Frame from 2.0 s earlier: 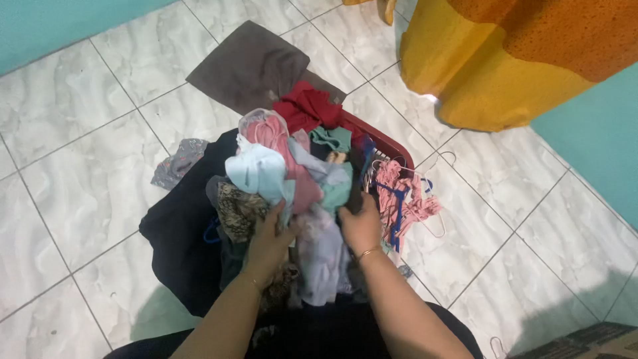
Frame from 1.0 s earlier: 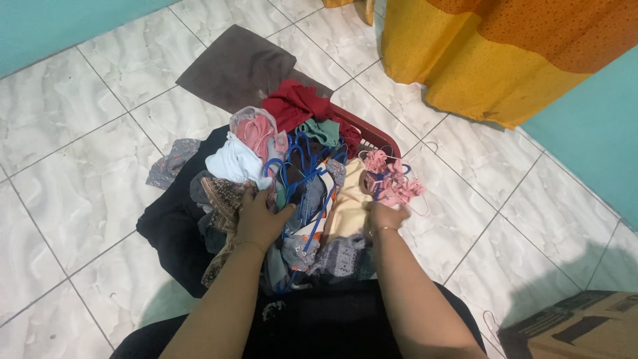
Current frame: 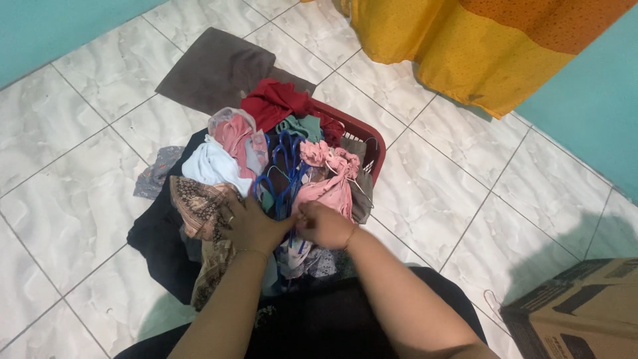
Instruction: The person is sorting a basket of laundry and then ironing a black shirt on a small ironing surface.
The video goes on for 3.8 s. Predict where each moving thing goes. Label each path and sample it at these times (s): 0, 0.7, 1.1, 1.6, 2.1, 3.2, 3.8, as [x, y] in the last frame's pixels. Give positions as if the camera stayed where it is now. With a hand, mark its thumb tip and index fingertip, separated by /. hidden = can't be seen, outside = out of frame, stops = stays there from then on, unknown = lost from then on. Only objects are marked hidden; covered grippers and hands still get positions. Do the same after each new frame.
pink floral garment on hanger: [327, 182] [327, 186] [329, 177] [308, 182] [260, 179] [224, 167] [205, 168]
bundle of clothes on blue hangers: [284, 197] [296, 186] [299, 191] [282, 186] [233, 184] [199, 189] [184, 191]
olive gray garment: [361, 182] [361, 182] [361, 182] [361, 182] [361, 182] [349, 160] [491, 39]
left hand: [298, 218]/[247, 192] [308, 217]/[272, 171] [325, 222]/[270, 185] [292, 206]/[269, 189] [231, 183]/[203, 163] [184, 172]/[165, 158] [167, 173]/[144, 161]
right hand: [298, 232]/[297, 217] [345, 193]/[346, 191] [317, 197]/[325, 196] [328, 186]/[321, 186] [276, 183]/[278, 166] [380, 148]/[381, 146] [591, 75]/[595, 71]

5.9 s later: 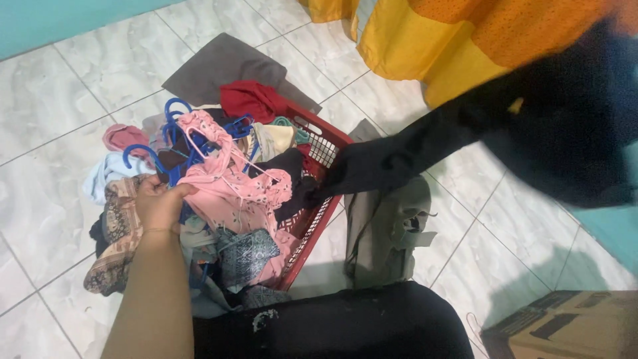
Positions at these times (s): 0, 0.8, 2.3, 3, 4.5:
pink floral garment on hanger: [233, 189] [234, 170] [249, 196] [278, 182] [252, 202]
bundle of clothes on blue hangers: [204, 204] [213, 198] [236, 227] [225, 204] [157, 162]
long black garment: [538, 125] [390, 212] stops
black collared shirt: hidden [292, 183] hidden hidden [336, 85]
left hand: [193, 188]/[169, 174] [207, 186]/[186, 171] [234, 207]/[212, 188] [208, 205]/[191, 173] [177, 168]/[172, 184]
right hand: [602, 117]/[607, 112] [225, 208]/[234, 185] [292, 185]/[287, 170] [326, 155]/[322, 141] outside

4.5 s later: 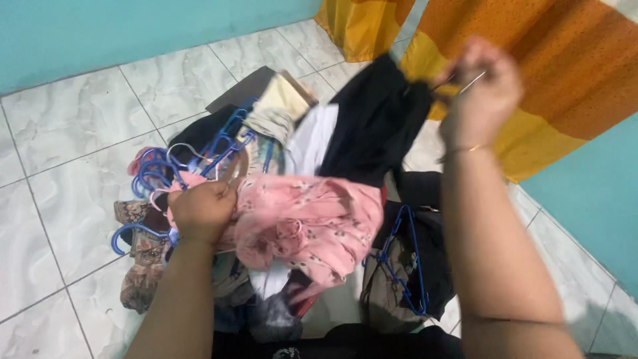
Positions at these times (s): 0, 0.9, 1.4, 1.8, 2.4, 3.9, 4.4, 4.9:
olive gray garment: [389, 294] [389, 294] [389, 294] [389, 294] [389, 294] [542, 264] outside outside
long black garment: [419, 234] [419, 234] [419, 234] [419, 234] [419, 234] [592, 132] outside outside
blue plastic hanger: [404, 259] [404, 259] [404, 259] [404, 259] [404, 259] [637, 23] [619, 38] [619, 38]
black collared shirt: [374, 125] [333, 156] [310, 173] [273, 153] [298, 169] hidden hidden hidden
white wire hanger: [464, 85] [297, 73] [206, 66] [260, 97] [319, 130] hidden hidden hidden
left hand: [237, 186]/[229, 201] [289, 173]/[307, 148] [238, 190]/[211, 150] [225, 159]/[220, 149] [331, 185]/[325, 188] unknown

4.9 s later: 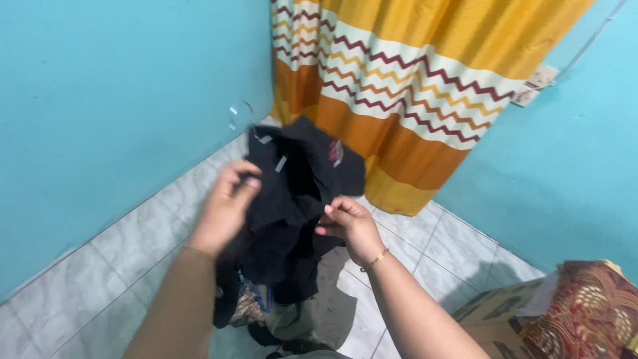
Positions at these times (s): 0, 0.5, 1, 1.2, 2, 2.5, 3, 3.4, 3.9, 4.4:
black collared shirt: [289, 204] [356, 264] [429, 262] [436, 286] [367, 312] [322, 310] [312, 287] [322, 290] [319, 302] [326, 292]
white wire hanger: [267, 145] [347, 187] [406, 230] [418, 240] [398, 271] [373, 269] [383, 259] [373, 249] [383, 288] [422, 262]
left hand: [257, 186]/[256, 173] [347, 234]/[347, 230] [371, 245]/[369, 238] [396, 254]/[393, 246] [364, 260]/[363, 254] [267, 196]/[270, 192] [225, 165]/[249, 175] [240, 198]/[260, 201] [259, 222]/[253, 214] [270, 209]/[267, 197]
right hand: [325, 207]/[329, 212] [392, 242]/[392, 245] [556, 201]/[559, 201] [517, 212]/[526, 205] [414, 283]/[412, 276] [389, 288]/[380, 278] [413, 284]/[400, 279] [403, 247]/[393, 239] [411, 278]/[404, 284] [470, 254]/[459, 258]

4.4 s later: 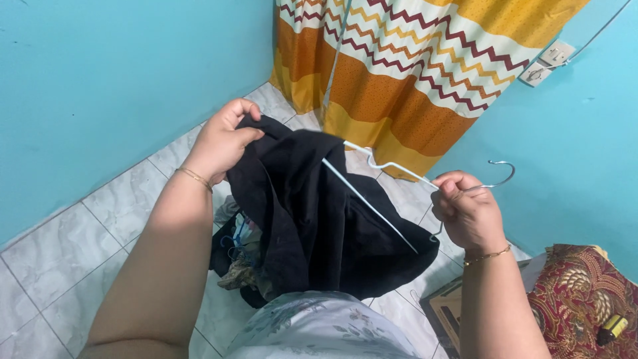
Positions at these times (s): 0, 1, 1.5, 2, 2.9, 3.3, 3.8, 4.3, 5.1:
black collared shirt: [314, 214] [251, 220] [196, 201] [202, 192] [353, 251] [390, 283] [504, 355] outside [589, 302]
white wire hanger: [404, 194] [415, 204] [289, 226] [289, 226] [289, 226] [289, 226] [289, 226] hidden hidden
left hand: [262, 134]/[260, 122] [221, 179]/[241, 157] [147, 157]/[153, 100] [84, 97]/[72, 2] [377, 173]/[398, 198] [426, 219]/[437, 247] [498, 319]/[488, 283] outside [630, 252]/[625, 247]
right hand: [448, 182]/[438, 186] [408, 192]/[408, 192] [306, 218]/[315, 194] [280, 181]/[271, 163] [387, 234]/[418, 198] [435, 269]/[444, 251] outside/[549, 347] outside outside

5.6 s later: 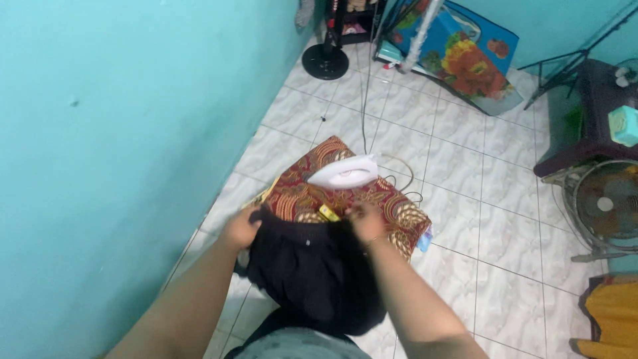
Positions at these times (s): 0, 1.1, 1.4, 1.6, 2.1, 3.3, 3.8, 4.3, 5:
black collared shirt: [314, 274] [316, 297] [306, 313] [301, 312] [312, 305] [302, 303] [305, 305] [306, 303] [301, 288]
yellow spray bottle: [329, 213] [369, 290] [338, 278] [325, 293] [296, 292] [287, 283] [371, 283] [361, 252] [361, 252]
left hand: [260, 221]/[257, 206] [294, 228]/[290, 220] [261, 261]/[259, 246] [253, 260]/[251, 243] [252, 257]/[255, 240] [250, 245]/[263, 233] [254, 245]/[265, 231] [255, 257]/[255, 241] [250, 211]/[252, 208]
right hand: [350, 209]/[354, 204] [369, 289]/[381, 273] [363, 276]/[358, 262] [337, 280]/[351, 268] [301, 293]/[333, 270] [288, 297]/[304, 268] [366, 297]/[384, 272] [364, 308]/[393, 304] [383, 355]/[390, 347]

